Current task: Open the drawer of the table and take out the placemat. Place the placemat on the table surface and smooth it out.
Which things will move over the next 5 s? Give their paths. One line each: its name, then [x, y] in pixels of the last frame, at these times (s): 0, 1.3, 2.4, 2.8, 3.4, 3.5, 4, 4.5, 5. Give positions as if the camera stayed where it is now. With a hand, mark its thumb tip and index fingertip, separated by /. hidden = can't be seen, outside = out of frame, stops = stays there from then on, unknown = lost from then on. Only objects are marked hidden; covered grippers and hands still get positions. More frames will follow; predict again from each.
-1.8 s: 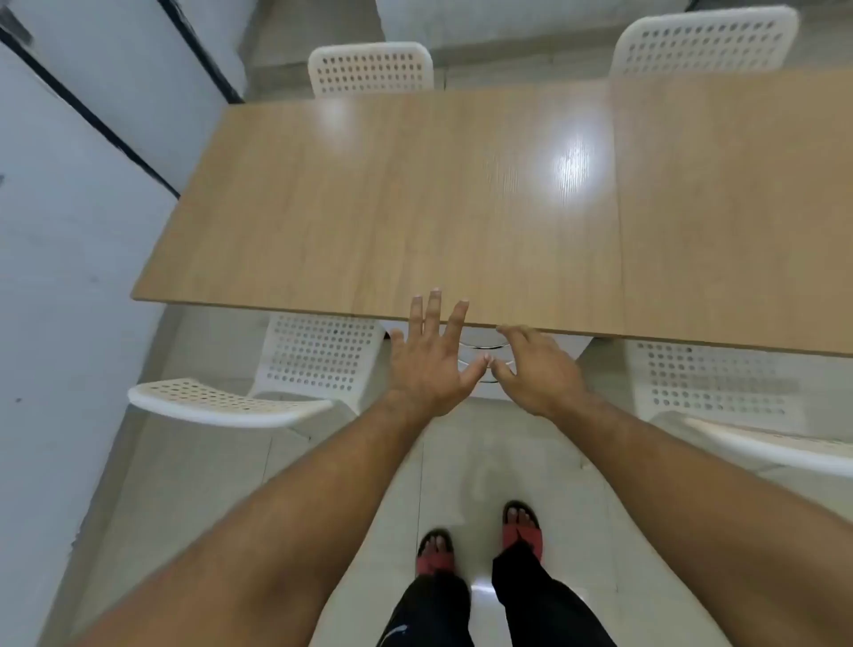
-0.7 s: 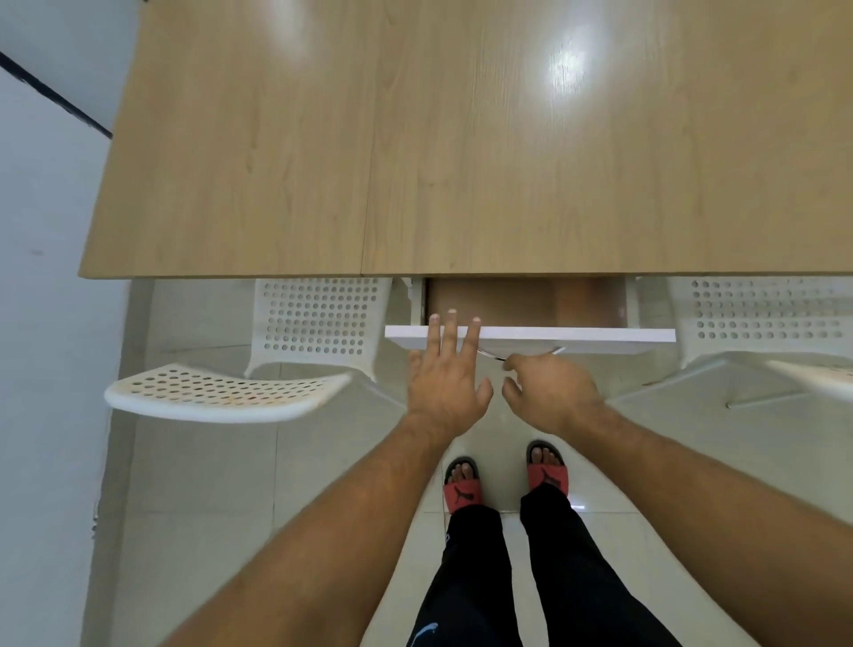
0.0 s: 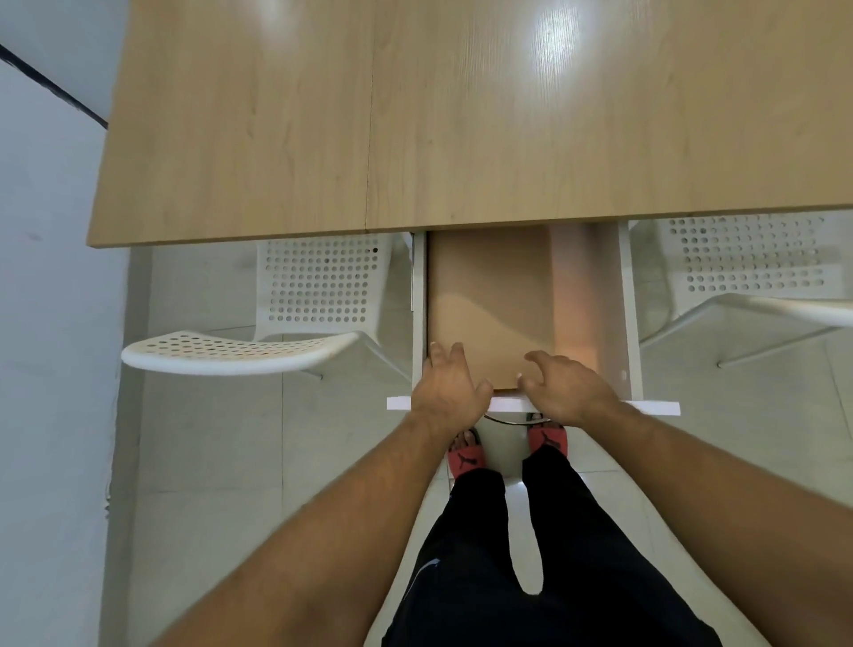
white table drawer: [528, 320] [539, 305] stops
tan placemat: [493, 307] [495, 357] [644, 118] [592, 59] [558, 59] [555, 65] [556, 29] [577, 57] [659, 78]
left hand: [484, 380]/[455, 344] [454, 371]/[444, 363] [533, 97]/[545, 76] [495, 19]/[495, 47] [569, 182]/[543, 139] [565, 188]/[541, 141] [560, 139]/[545, 154] [597, 152]/[582, 156] [505, 39]/[454, 52]
right hand: [521, 374]/[529, 355] [550, 336]/[538, 340] [741, 84]/[689, 108] [636, 141]/[625, 146] [589, 148]/[593, 144] [592, 151]/[593, 154] [625, 163]/[635, 169] [630, 138]/[627, 123] [825, 107]/[807, 110]

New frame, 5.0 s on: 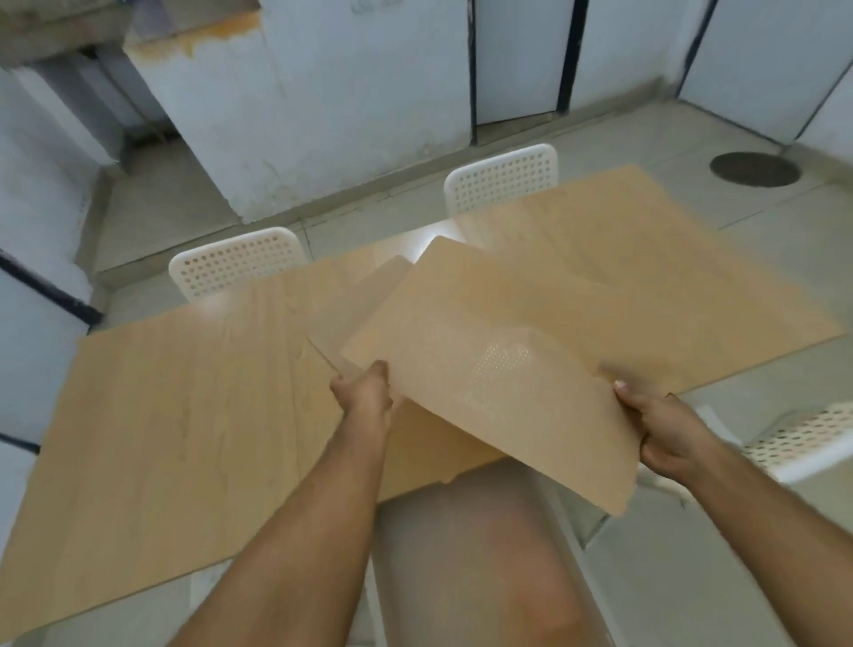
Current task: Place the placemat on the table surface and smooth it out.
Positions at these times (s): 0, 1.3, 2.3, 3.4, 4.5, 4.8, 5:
tan placemat: [500, 367] [789, 313] [713, 286] [709, 292] [704, 292] stops
left hand: [386, 362]/[352, 369] [622, 308]/[596, 311] [604, 313]/[569, 296] [698, 333]/[630, 318] [738, 292]/[687, 274] [732, 272]/[700, 256] [722, 276]/[694, 262]
right hand: [606, 381]/[598, 380] outside [752, 293]/[744, 267] [751, 313]/[738, 285] [756, 310]/[742, 282] [753, 258]/[737, 241] [719, 250]/[704, 236]

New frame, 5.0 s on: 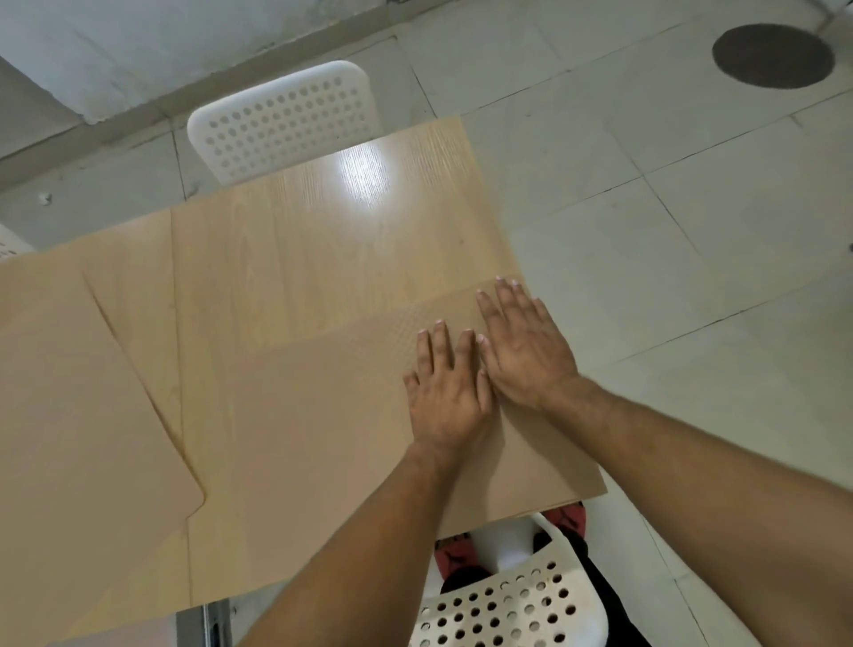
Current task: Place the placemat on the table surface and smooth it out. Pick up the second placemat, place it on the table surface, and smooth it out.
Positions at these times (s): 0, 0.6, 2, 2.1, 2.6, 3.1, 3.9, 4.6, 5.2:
tan placemat: [400, 427] [393, 426] [492, 377] [496, 381] [482, 389] [451, 409] [464, 340] stops
tan placemat: [80, 447] [80, 447] [80, 447] [80, 447] [80, 447] [80, 447] [80, 447] [80, 447] [61, 456]
left hand: [481, 369]/[462, 331] [479, 373]/[462, 336] [300, 412]/[265, 374] [298, 404]/[259, 367] [335, 411]/[302, 365] [335, 410]/[304, 364] [185, 625]/[144, 584] outside outside
right hand: [482, 330]/[486, 288] [501, 447]/[509, 394] [352, 435]/[353, 383] [353, 434]/[353, 383] [354, 419]/[353, 376] [456, 346]/[476, 302] [219, 580]/[220, 513] outside/[44, 639] outside

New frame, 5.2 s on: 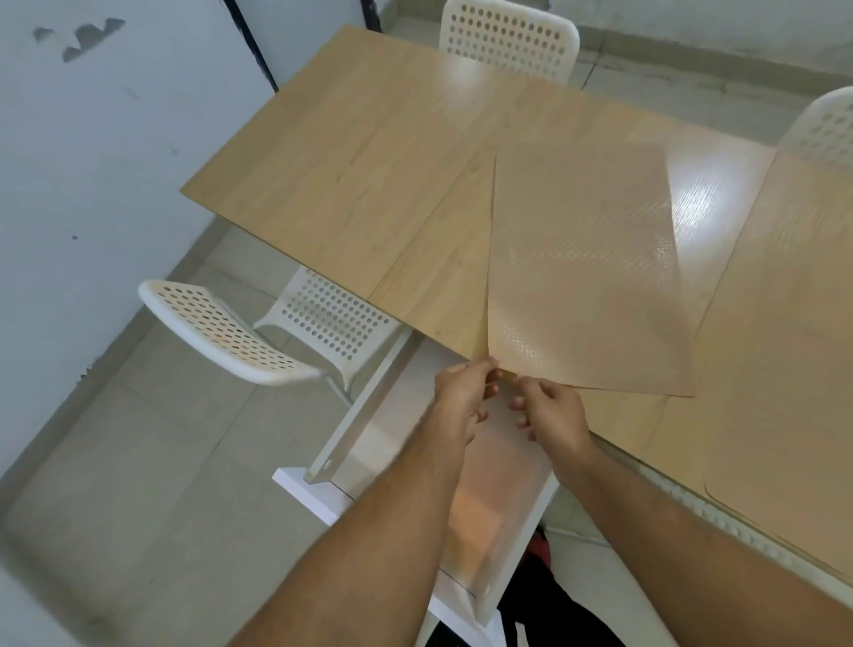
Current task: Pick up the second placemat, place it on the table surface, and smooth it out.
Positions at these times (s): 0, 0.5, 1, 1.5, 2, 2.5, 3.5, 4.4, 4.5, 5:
tan placemat: [586, 267] [590, 260] [572, 226] [416, 322] [230, 440] [123, 404] [254, 211] [321, 208] stops
left hand: [497, 363]/[499, 369] [507, 355]/[508, 363] [448, 278]/[471, 293] [217, 339]/[219, 349] [6, 537]/[2, 537] outside [108, 129]/[117, 122] [231, 131]/[232, 114] [238, 142]/[236, 119] [248, 173]/[251, 139]
right hand: [524, 376]/[511, 384] [595, 339]/[591, 334] [626, 315]/[609, 310] [545, 360]/[524, 351] [324, 416]/[317, 410] [157, 370]/[166, 372] [244, 165]/[285, 167] [352, 192]/[385, 185] [332, 192]/[367, 181] [294, 193]/[333, 179]

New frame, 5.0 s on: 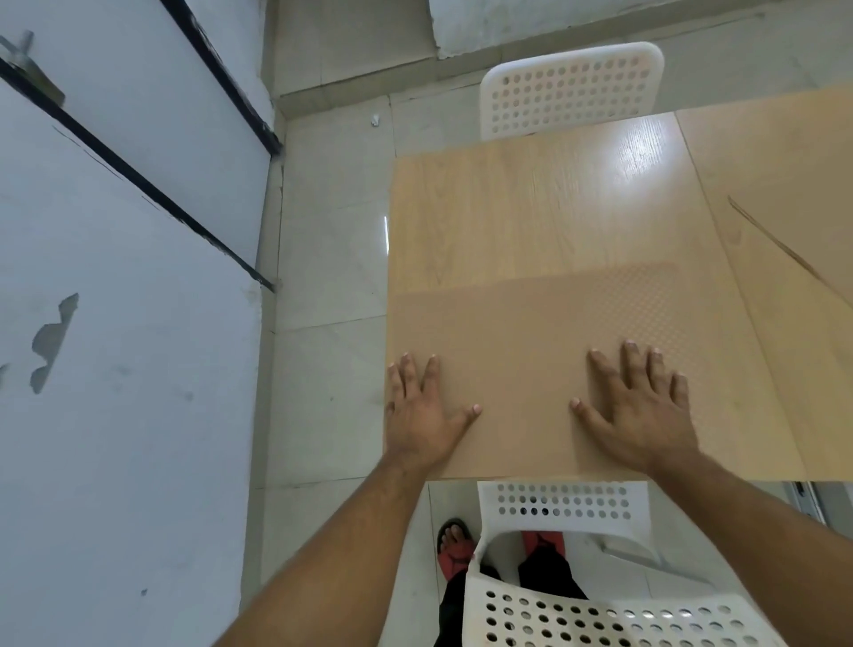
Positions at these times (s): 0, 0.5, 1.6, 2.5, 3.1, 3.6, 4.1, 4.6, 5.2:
tan placemat: [540, 378] [536, 375] [532, 376] [539, 372] [547, 375] [553, 375] [556, 372] [558, 379] [535, 381]
left hand: [478, 403]/[428, 354] [468, 402]/[419, 354] [578, 337]/[555, 305] [586, 398]/[575, 359] [501, 402]/[483, 356] [477, 392]/[468, 353] [444, 335]/[408, 303] [479, 354]/[463, 307] [482, 347]/[465, 302]
right hand: [578, 397]/[600, 347] [571, 398]/[594, 350] [603, 311]/[626, 274] [607, 401]/[619, 356] [514, 373]/[521, 331] [492, 349]/[495, 317] [490, 351]/[496, 312] [493, 341]/[498, 307] [609, 318]/[630, 284]

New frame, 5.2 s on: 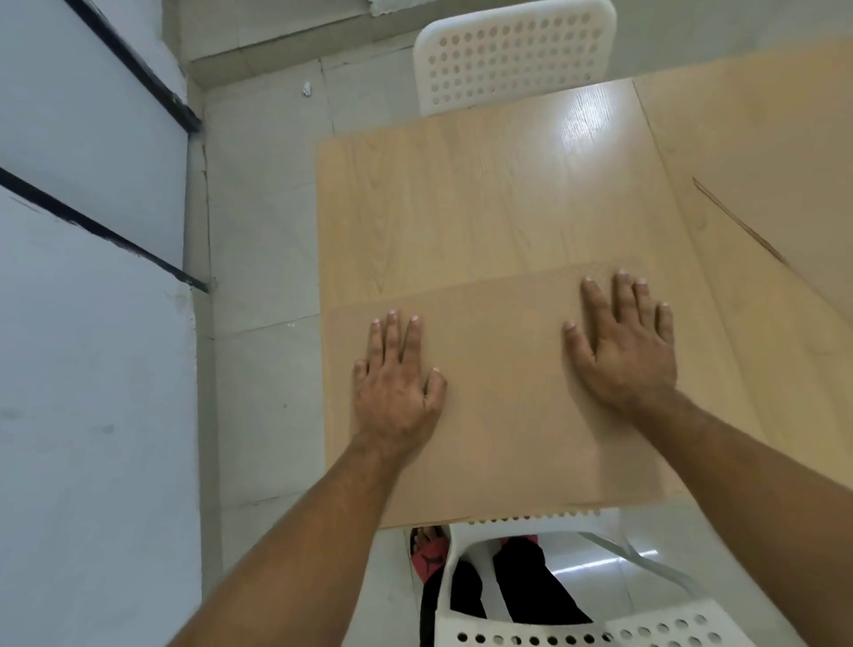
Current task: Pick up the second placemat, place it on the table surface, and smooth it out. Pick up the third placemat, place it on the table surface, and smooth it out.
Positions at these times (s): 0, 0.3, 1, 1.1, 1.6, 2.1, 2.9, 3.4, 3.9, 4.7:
tan placemat: [496, 398] [497, 387] [481, 384] stops
tan placemat: [793, 180] [793, 180] [793, 180] [793, 180] [793, 180] [793, 180] [793, 180] [793, 180] outside outside
left hand: [432, 368]/[409, 316] [434, 368]/[408, 317] [542, 403]/[522, 342] [605, 435]/[593, 363] outside outside outside outside outside outside
right hand: [572, 324]/[593, 282] [570, 400]/[584, 348] [625, 422]/[648, 367] [669, 445]/[701, 391] outside outside outside outside outside outside

